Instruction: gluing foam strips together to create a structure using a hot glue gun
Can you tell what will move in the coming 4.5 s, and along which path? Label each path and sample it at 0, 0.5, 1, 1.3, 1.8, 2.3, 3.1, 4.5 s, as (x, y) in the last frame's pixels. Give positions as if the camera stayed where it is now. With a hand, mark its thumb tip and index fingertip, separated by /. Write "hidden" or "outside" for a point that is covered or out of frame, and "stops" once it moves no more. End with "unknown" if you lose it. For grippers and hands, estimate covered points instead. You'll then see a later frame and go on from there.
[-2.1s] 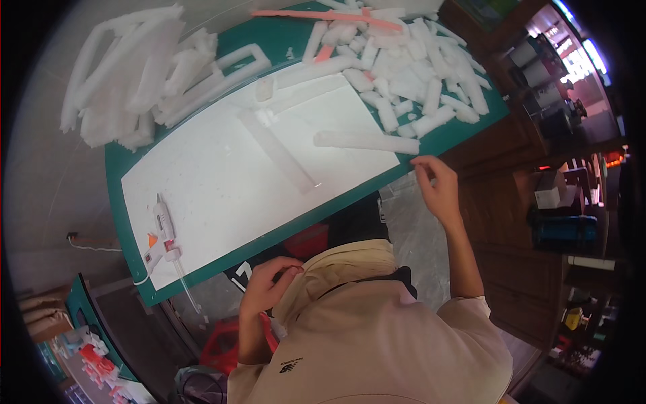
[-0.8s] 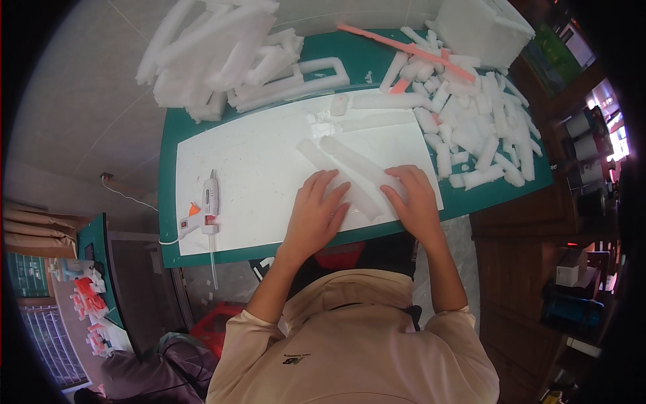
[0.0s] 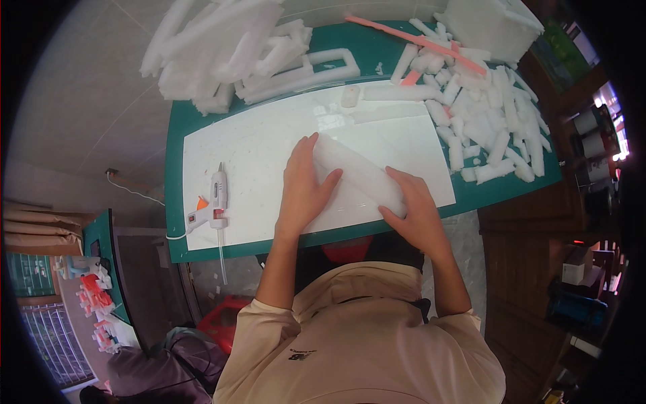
long white foam strip: (348, 184) (360, 189) (357, 190) (364, 190) (367, 190) (360, 194) (377, 197) (346, 184)
long white foam strip: (360, 170) (364, 174) (359, 176) (365, 175) (367, 175) (361, 179) (374, 183) (341, 171)
left hand: (335, 172)/(316, 138) (322, 178)/(313, 159) (311, 176)/(306, 170) (319, 177)/(313, 168) (321, 176)/(319, 167) (331, 196)/(326, 161) (343, 212)/(335, 176) (312, 208)/(299, 180)
right hand: (385, 210)/(390, 170) (402, 205)/(405, 174) (395, 207)/(397, 176) (402, 206)/(404, 177) (402, 206)/(402, 178) (399, 205)/(395, 180) (430, 195)/(429, 170) (520, 122)/(524, 109)

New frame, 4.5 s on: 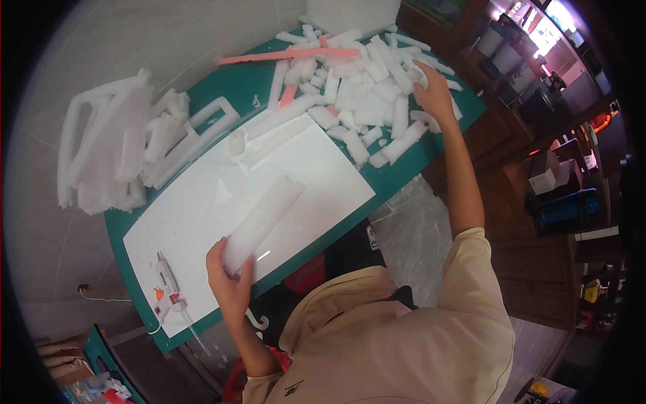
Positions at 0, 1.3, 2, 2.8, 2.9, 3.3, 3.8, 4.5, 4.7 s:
small white foam block: hidden (217, 274) (208, 281) (257, 249) (263, 249) (274, 250) (278, 250) (188, 262) (188, 262)
small white foam block: hidden hidden hidden (278, 233) (277, 239) (283, 243) (286, 240) (288, 142) (288, 142)
left hand: (247, 260)/(224, 240) (225, 276)/(205, 265) (203, 287)/(189, 267) (253, 263)/(239, 233) (262, 264)/(246, 235) (276, 263)/(259, 238) (278, 267)/(259, 245) (166, 309)/(149, 290) (170, 312)/(160, 288)
right hand: (417, 79)/(416, 64) (369, 142)/(366, 124) (389, 95)/(387, 79) (291, 243)/(272, 211) (286, 250)/(268, 216) (289, 258)/(273, 227) (295, 255)/(279, 226) (295, 203)/(279, 189) (294, 211)/(279, 200)

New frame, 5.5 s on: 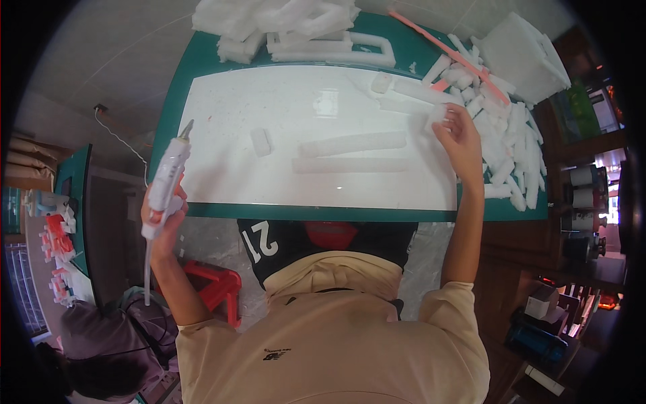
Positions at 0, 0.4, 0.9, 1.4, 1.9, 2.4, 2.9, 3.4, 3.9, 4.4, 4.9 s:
small white foam block: (437, 119) (341, 171) (329, 176) (336, 171) (332, 135) (324, 137) (331, 133) (318, 134) (311, 135) (308, 134) (304, 135)
white hot glue gun: (167, 182) (251, 212) (259, 212) (259, 208) (221, 168) (224, 152) stops
left hand: (180, 207)/(173, 172) (253, 231)/(253, 206) (259, 233)/(257, 217) (258, 229)/(256, 214) (210, 184)/(202, 161) (205, 180)/(199, 156) (309, 190)/(307, 171) (309, 154)/(301, 131) (312, 154)/(303, 131) (313, 149)/(307, 113) (305, 150)/(304, 124)
right hand: (434, 133)/(437, 108) (357, 177)/(346, 151) (340, 182)/(331, 153) (349, 179)/(340, 149) (337, 148)/(335, 118) (333, 149)/(329, 121) (337, 144)/(336, 116) (329, 144)/(324, 117) (323, 144)/(310, 121) (318, 145)/(309, 103) (352, 146)/(347, 128)

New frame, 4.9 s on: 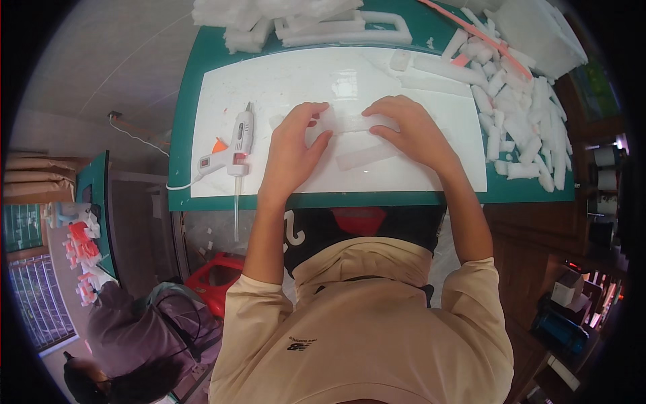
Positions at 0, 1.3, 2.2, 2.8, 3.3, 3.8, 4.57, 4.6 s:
small white foam block: (325, 119) (328, 120) (330, 119) (331, 119) (332, 118) (334, 110) (343, 63) (341, 62)
left hand: (328, 134)/(325, 108) (327, 135)/(317, 114) (331, 135)/(321, 113) (329, 134)/(322, 113) (330, 136)/(325, 108) (334, 137)/(321, 84) (371, 153)/(346, 99) (371, 153)/(345, 98)

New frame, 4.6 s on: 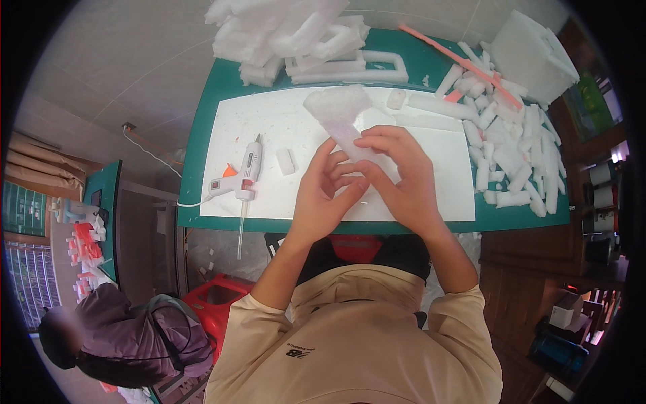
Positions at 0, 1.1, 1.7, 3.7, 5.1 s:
small white foam block: (337, 104) (411, 132) stops
white hot glue gun: (249, 171) (249, 171) (249, 171) (281, 178) (232, 180)
left hand: (363, 184)/(342, 135) (359, 147)/(363, 138) (212, 174)/(217, 154) (280, 194)/(271, 195) (229, 197)/(227, 177)
right hand: (364, 168)/(363, 145) (412, 192)/(409, 170) (373, 188)/(366, 169) (346, 166)/(339, 149) (348, 166)/(340, 148)

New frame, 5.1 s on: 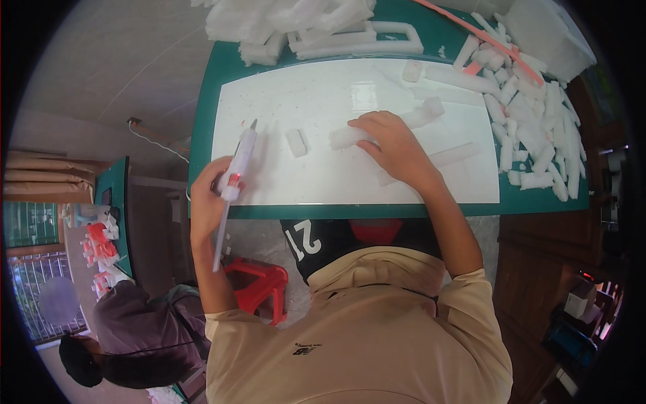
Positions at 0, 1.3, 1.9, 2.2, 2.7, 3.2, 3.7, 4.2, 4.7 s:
small white foam block: (296, 142) (302, 151) (318, 132) (326, 131) (322, 134) (331, 134) (333, 134) (340, 132) (339, 132)
white hot glue gun: (239, 167) (251, 144) stops
left hand: (239, 184)/(235, 163) (305, 161)/(300, 136) (322, 141)/(320, 119) (330, 139)/(329, 118) (322, 143)/(321, 123) (332, 142)/(331, 122) (331, 142)/(331, 122) (336, 143)/(337, 124) (334, 143)/(336, 124)

